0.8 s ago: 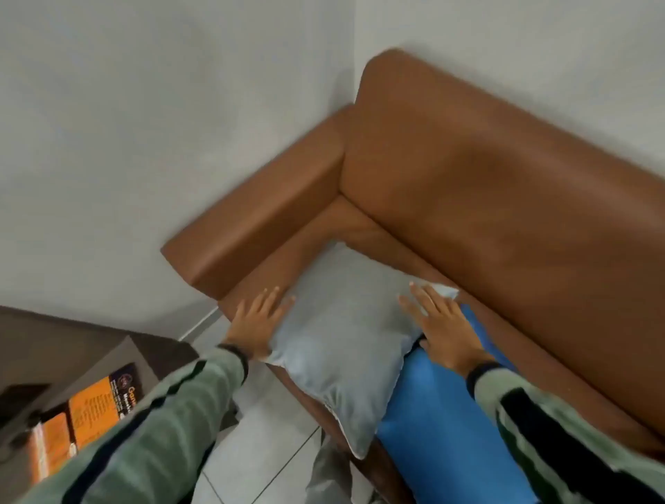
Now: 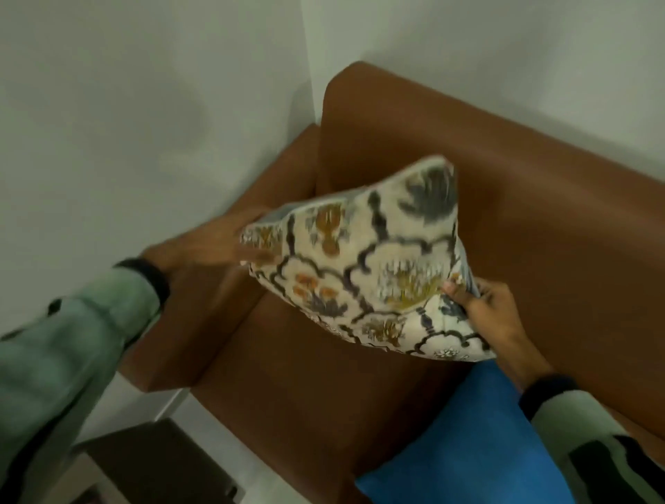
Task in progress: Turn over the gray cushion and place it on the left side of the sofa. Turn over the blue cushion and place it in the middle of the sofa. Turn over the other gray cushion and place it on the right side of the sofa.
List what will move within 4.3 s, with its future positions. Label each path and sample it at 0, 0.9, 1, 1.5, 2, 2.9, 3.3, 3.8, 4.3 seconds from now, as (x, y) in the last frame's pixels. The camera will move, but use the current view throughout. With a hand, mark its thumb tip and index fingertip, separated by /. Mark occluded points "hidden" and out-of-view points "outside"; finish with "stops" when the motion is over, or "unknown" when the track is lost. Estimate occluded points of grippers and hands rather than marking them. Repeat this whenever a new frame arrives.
gray cushion with cream floral front: (369, 270) (378, 249) stops
blue cushion with fan-patterned front: (478, 452) (478, 452) (478, 452) (458, 474) (486, 396) (583, 358) (608, 378) stops
left hand: (277, 258)/(280, 219) (352, 344)/(367, 304) (382, 415)/(399, 365) outside/(407, 489) (460, 430)/(429, 397) (535, 383)/(566, 346) outside outside outside
right hand: (441, 282)/(444, 299) (542, 375)/(546, 346) (580, 447)/(571, 394) outside (653, 479)/(652, 456) outside outside outside outside

